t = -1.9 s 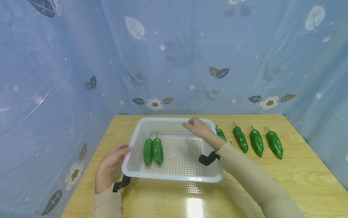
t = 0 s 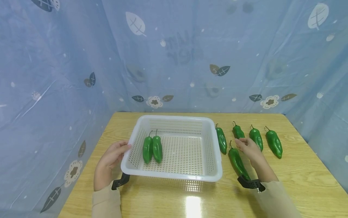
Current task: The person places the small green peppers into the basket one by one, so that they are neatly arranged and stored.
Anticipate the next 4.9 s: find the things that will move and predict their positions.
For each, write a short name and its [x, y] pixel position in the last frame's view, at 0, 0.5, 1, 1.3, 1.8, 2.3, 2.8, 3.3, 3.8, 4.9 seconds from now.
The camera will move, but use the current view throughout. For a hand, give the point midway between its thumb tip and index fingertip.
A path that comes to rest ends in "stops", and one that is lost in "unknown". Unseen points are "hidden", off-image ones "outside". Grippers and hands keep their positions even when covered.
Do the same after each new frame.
green pepper: [238, 163] [238, 163] [238, 163] [238, 163] [238, 163] [237, 163] [238, 163] [241, 159] [242, 151] [228, 129]
right hand: [240, 139] [241, 148] [240, 154] [239, 155] [237, 156] [237, 156] [238, 156] [241, 151] [242, 142] [228, 121]

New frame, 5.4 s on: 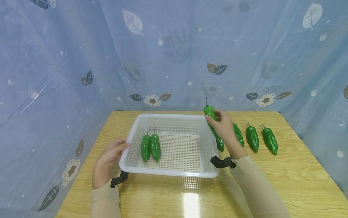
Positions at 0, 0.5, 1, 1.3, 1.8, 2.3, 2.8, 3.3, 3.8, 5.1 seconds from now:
green pepper: [212, 121] [195, 122] [183, 125] [178, 128] [172, 134] [170, 140] [167, 145] stops
right hand: [211, 113] [194, 114] [181, 118] [175, 122] [169, 130] [167, 139] [166, 137] [165, 139] [163, 142] [176, 126]

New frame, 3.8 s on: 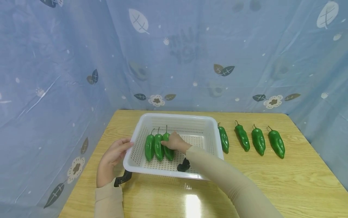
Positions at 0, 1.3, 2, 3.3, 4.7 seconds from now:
right hand: [167, 142] [180, 126] [203, 113] [279, 128] [279, 139]

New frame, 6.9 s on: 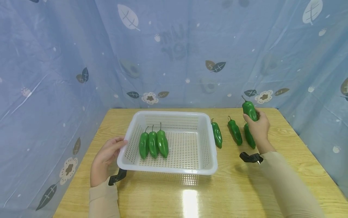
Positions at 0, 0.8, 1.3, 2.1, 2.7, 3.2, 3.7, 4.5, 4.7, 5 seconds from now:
green pepper: [251, 113] [217, 102] [192, 111] [178, 122] [175, 131] [174, 138] [173, 143] [172, 145] stops
right hand: [253, 110] [218, 100] [192, 110] [177, 122] [175, 129] [171, 139] [170, 142] stops

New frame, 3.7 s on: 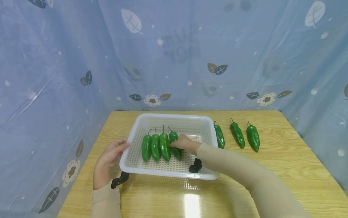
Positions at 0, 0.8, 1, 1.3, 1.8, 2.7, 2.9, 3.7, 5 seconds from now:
right hand: [173, 145] [172, 147] [172, 146] [173, 146] [174, 144] [193, 115] [200, 111] [231, 110] [257, 129]

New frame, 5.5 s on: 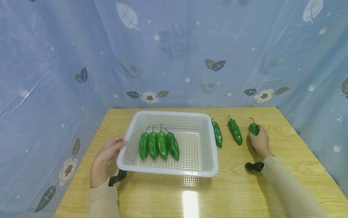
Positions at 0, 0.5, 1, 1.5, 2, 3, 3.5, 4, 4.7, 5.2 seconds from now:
green pepper: [254, 134] [255, 134] [256, 132] [249, 121] [231, 109] [191, 123] [189, 132] [187, 138] [184, 143] [182, 145]
right hand: [257, 128] [257, 130] [258, 129] [251, 116] [232, 103] [189, 117] [186, 130] [185, 139] [183, 140] [180, 141]

